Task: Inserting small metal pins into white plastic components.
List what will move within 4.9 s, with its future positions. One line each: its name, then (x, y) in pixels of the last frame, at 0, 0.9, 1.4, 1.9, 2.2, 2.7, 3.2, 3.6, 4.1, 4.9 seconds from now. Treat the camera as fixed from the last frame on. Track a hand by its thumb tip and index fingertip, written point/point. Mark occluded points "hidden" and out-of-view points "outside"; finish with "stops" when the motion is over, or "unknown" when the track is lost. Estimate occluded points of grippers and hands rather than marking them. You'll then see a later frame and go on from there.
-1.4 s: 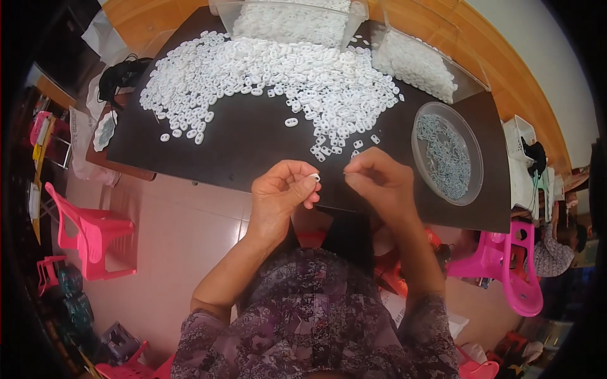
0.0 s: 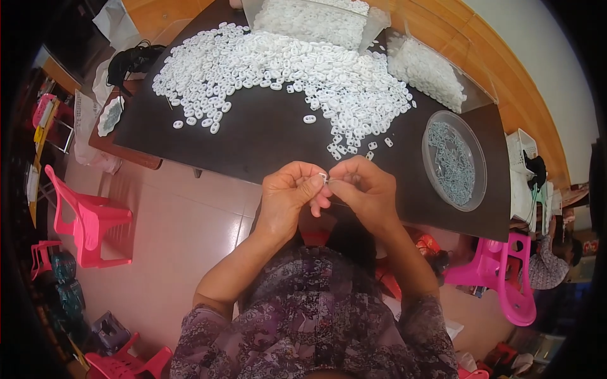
white oval plastic component: (323, 176) (319, 177) (319, 180) (318, 181) (318, 181) (317, 180) (318, 178) (313, 176) (315, 178) (311, 173)
small metal pin: (327, 182) (326, 180) (324, 182) (322, 183) (322, 184) (319, 183) (317, 182) (316, 181) stops
right hand: (335, 183)/(334, 175) (333, 183)/(335, 175) (331, 182)/(332, 176) (330, 184)/(329, 178) (329, 186)/(329, 178) (325, 185)/(326, 176) (323, 182)/(324, 174) (324, 181)/(324, 172) (321, 180)/(320, 180) (318, 173)/(316, 176)

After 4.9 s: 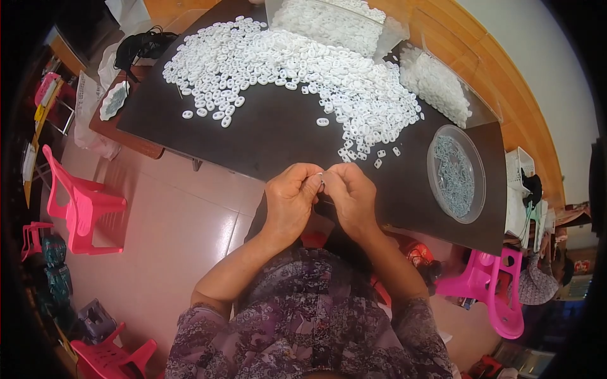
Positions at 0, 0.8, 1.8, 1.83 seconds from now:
white oval plastic component: (321, 175) (308, 163) (298, 160) (300, 160)
small metal pin: (322, 182) (314, 163) (305, 159) (306, 158)
white oval plastic component: (322, 122) (322, 122) (318, 135) (319, 137)
left hand: (319, 175)/(323, 174) (304, 161)/(309, 159) (296, 157)/(300, 156) (297, 157)/(300, 156)
right hand: (327, 176)/(325, 179) (333, 122)/(332, 121) (320, 136)/(323, 129) (321, 138)/(324, 131)

